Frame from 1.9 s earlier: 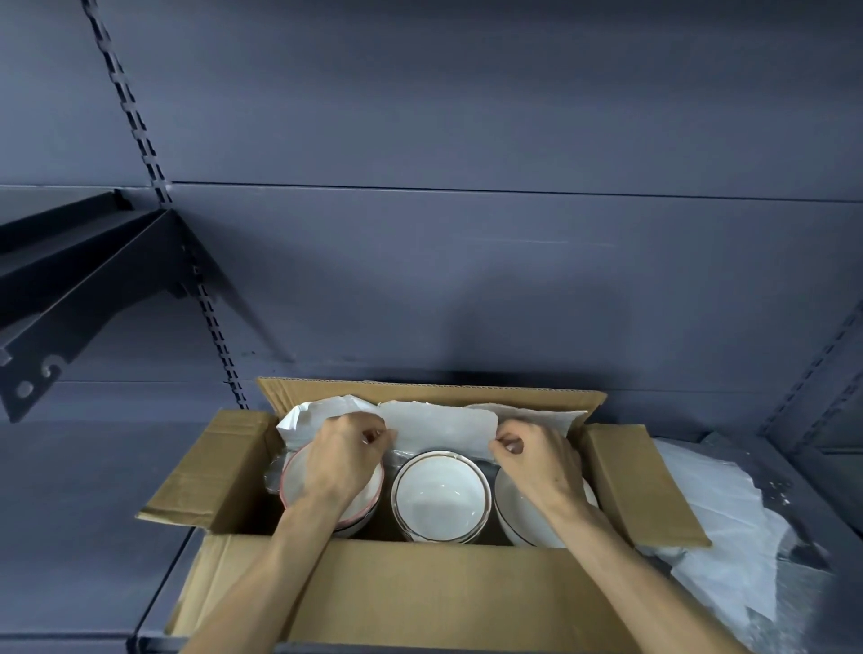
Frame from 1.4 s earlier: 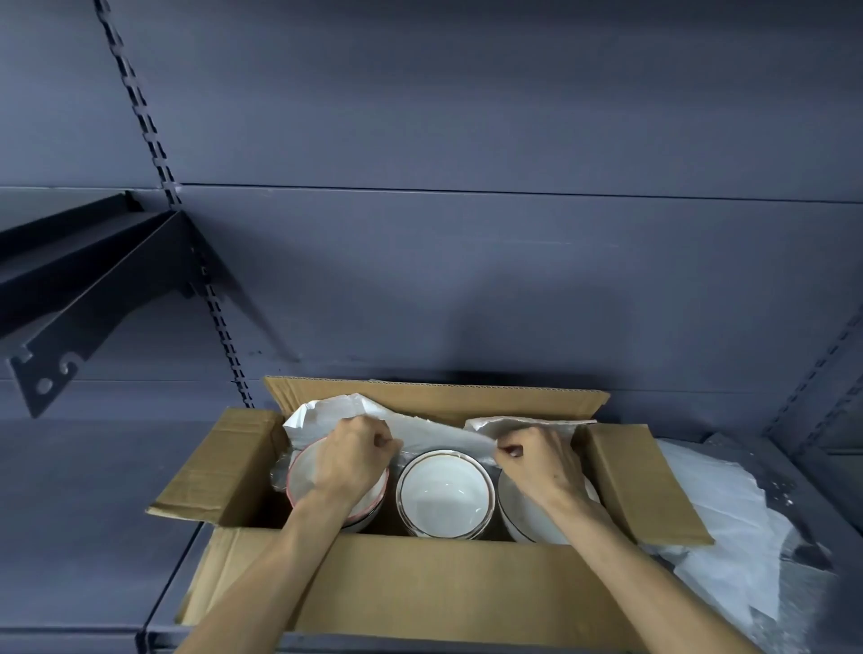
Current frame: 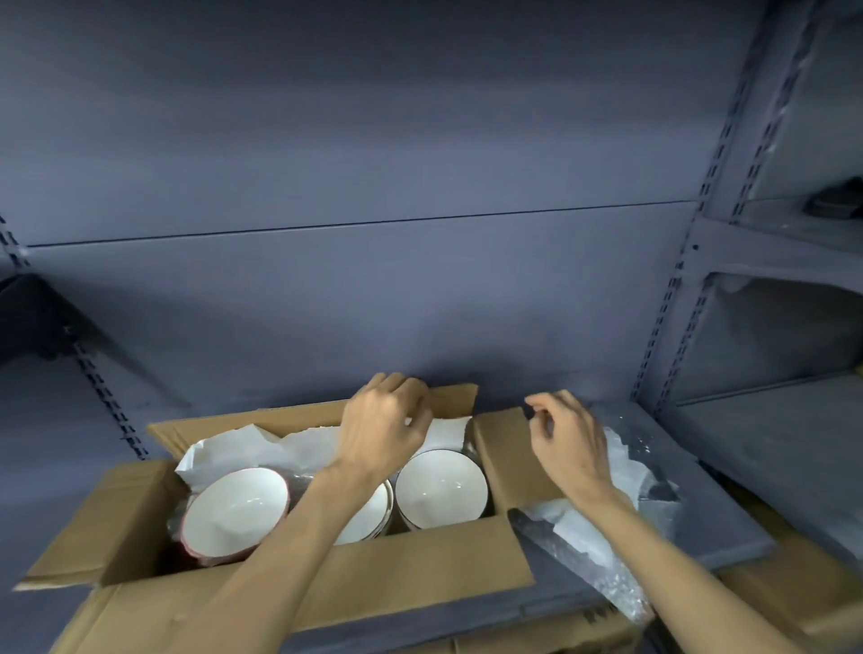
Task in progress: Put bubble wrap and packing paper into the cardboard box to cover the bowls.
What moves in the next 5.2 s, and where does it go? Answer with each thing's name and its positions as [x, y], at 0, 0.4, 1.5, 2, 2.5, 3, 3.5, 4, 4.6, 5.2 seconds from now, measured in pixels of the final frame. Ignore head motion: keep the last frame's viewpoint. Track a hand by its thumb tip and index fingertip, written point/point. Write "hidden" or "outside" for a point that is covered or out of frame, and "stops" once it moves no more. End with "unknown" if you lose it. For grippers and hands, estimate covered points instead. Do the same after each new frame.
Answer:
white packing sheet: [614, 485] [581, 480] [591, 374] [365, 349] [217, 495] [229, 516] [223, 538] [213, 563] [213, 552] [213, 552]
left hand: [416, 408]/[420, 409] [544, 427]/[554, 425] [569, 358]/[548, 337] [319, 348]/[313, 333] [144, 521]/[137, 514] [158, 530]/[145, 525] [177, 529]/[171, 525] [170, 547]/[157, 571] [202, 457]/[219, 457] [542, 401]/[552, 390]
right hand: [541, 421]/[529, 405] [637, 469]/[634, 468] [640, 374]/[647, 382] [406, 338]/[404, 340] [238, 495]/[226, 451] [247, 493]/[290, 496] [250, 518]/[283, 515] [230, 551]/[259, 562] [290, 458]/[283, 470] [592, 431]/[585, 428]

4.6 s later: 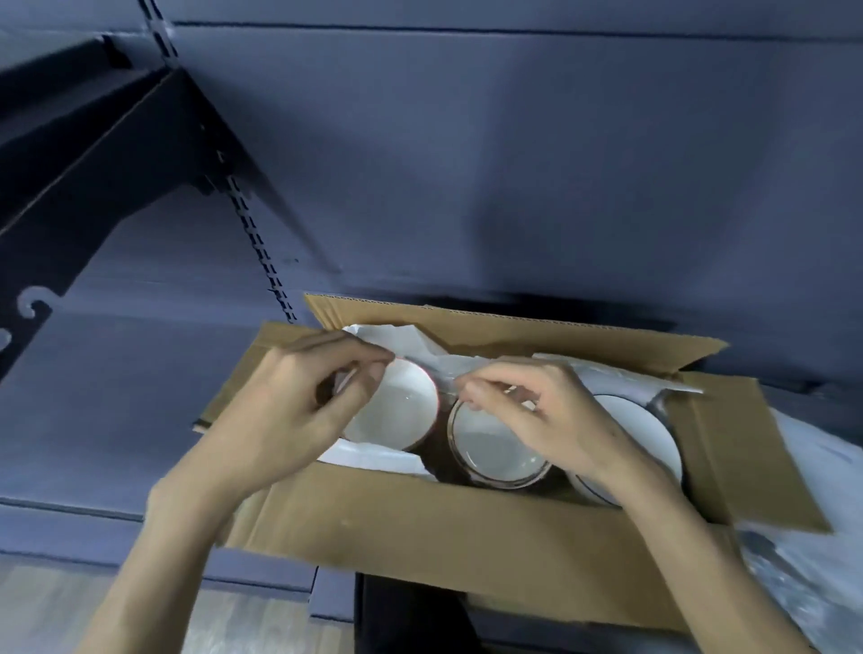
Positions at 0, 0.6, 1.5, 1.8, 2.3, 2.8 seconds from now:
torn white packing sheet: [823, 479] [823, 479] outside outside outside [760, 370]
white packing sheet with blue label: hidden hidden [830, 554] [830, 554] [797, 468] [806, 474]
left hand: [380, 364]/[394, 364] outside outside outside outside [723, 322]/[702, 292]
right hand: [472, 383]/[457, 392] outside outside outside [788, 480]/outside [806, 491]/outside

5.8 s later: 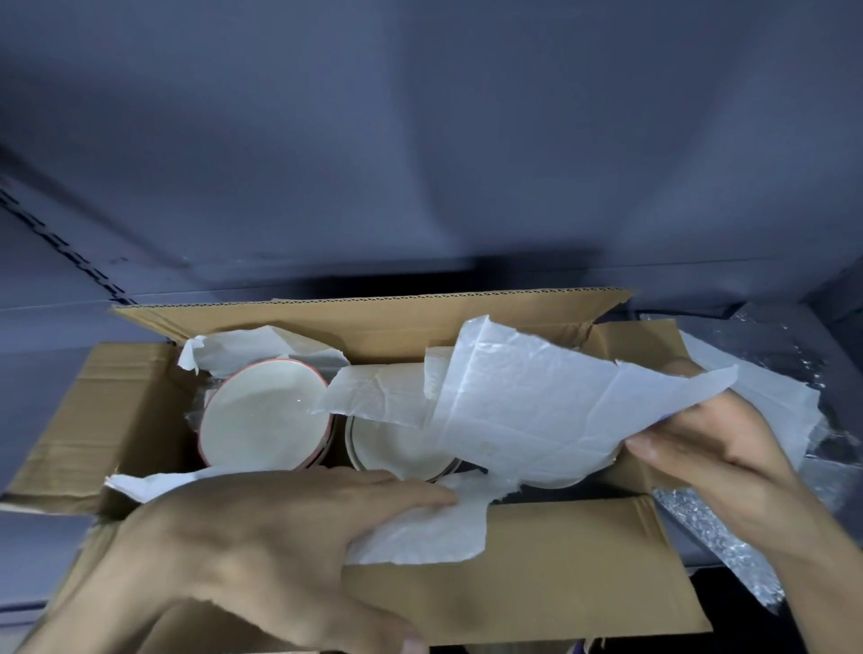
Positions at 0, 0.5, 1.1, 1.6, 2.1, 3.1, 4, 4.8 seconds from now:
white packing sheet with blue label: hidden hidden [539, 480] [562, 477] [556, 510] [536, 474] [527, 482] [547, 463]
white bubble-lined sheet: [762, 402] [762, 402] [762, 402] [762, 402] [762, 402] [762, 402] [762, 402] [733, 403]

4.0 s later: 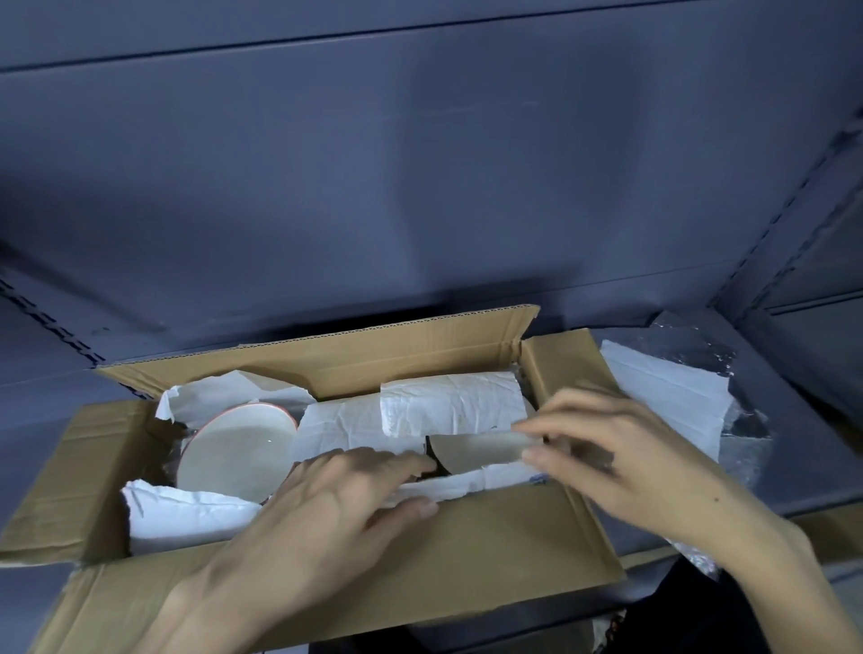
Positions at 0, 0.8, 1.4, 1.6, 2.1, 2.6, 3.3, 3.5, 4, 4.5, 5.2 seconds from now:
white packing sheet with blue label: [472, 480] [493, 466] stops
white bubble-lined sheet: [674, 394] [657, 397] [690, 381] [725, 350] [586, 329] [599, 366] [593, 391] [577, 372] [570, 383] [558, 362] [584, 329]
left hand: [429, 499]/[433, 462] [488, 474]/[485, 477] [417, 425]/[439, 427] [467, 405]/[494, 399] [513, 431]/[550, 412] [519, 446]/[531, 424] [498, 373]/[504, 368] [512, 370]/[515, 370] [515, 394]/[528, 400] [488, 326]/[503, 352] [512, 351]/[513, 339]
right hand: [529, 449]/[510, 434] [628, 416]/[725, 403] [675, 400]/[768, 365] [705, 358]/[805, 321] [585, 362]/[591, 364] [604, 408]/[649, 446] [594, 426]/[653, 436] [584, 401]/[638, 402] [558, 378]/[599, 364] [577, 361]/[613, 364] [718, 225]/[602, 271]

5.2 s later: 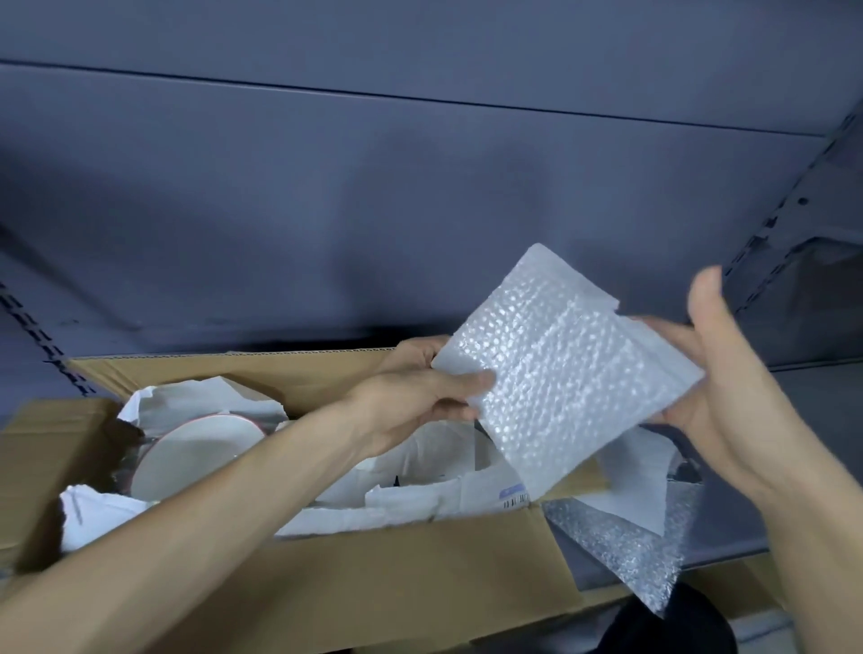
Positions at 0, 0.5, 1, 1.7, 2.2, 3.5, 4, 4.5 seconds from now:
white bubble-lined sheet: [560, 367] [543, 373] [518, 387] [521, 408] [519, 424] [527, 427] [508, 426] [508, 425]
left hand: [494, 381]/[494, 372] [487, 371]/[467, 401] [466, 383]/[464, 408] [487, 383]/[507, 393] [502, 409]/[511, 421] [531, 466]/[508, 428] [523, 500]/[494, 429] [523, 489]/[509, 443]
right hand: [674, 289]/[578, 318] [598, 398]/[612, 410] [562, 409]/[573, 433] [573, 437]/[537, 415] [555, 453]/[561, 458] [534, 416]/[547, 434] [608, 371]/[577, 386] [504, 389]/[517, 391]

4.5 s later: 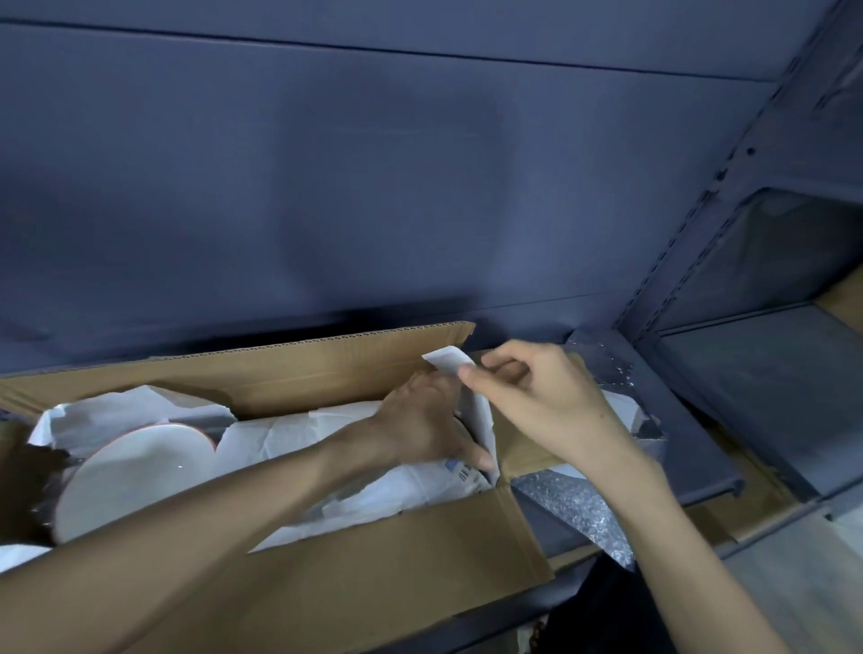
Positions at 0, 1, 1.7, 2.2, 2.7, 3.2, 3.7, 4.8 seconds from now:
white bubble-lined sheet: [472, 405] [485, 419] [475, 418] [474, 410] stops
white bubble-lined sheet: [620, 413] [620, 413] [620, 413] [583, 425] [591, 404] [335, 346] outside outside
left hand: [491, 467]/[474, 422] [495, 484]/[464, 412] [497, 486]/[463, 423] [485, 400]/[471, 411] [419, 360]/[428, 373] [194, 333]/[230, 333] outside outside
right hand: [463, 370]/[478, 369] [504, 406]/[505, 417] [494, 390]/[510, 417] [584, 434]/[628, 425] [604, 405]/[617, 422] [385, 363]/[404, 401] [57, 449]/[11, 443] [75, 523]/[9, 465]

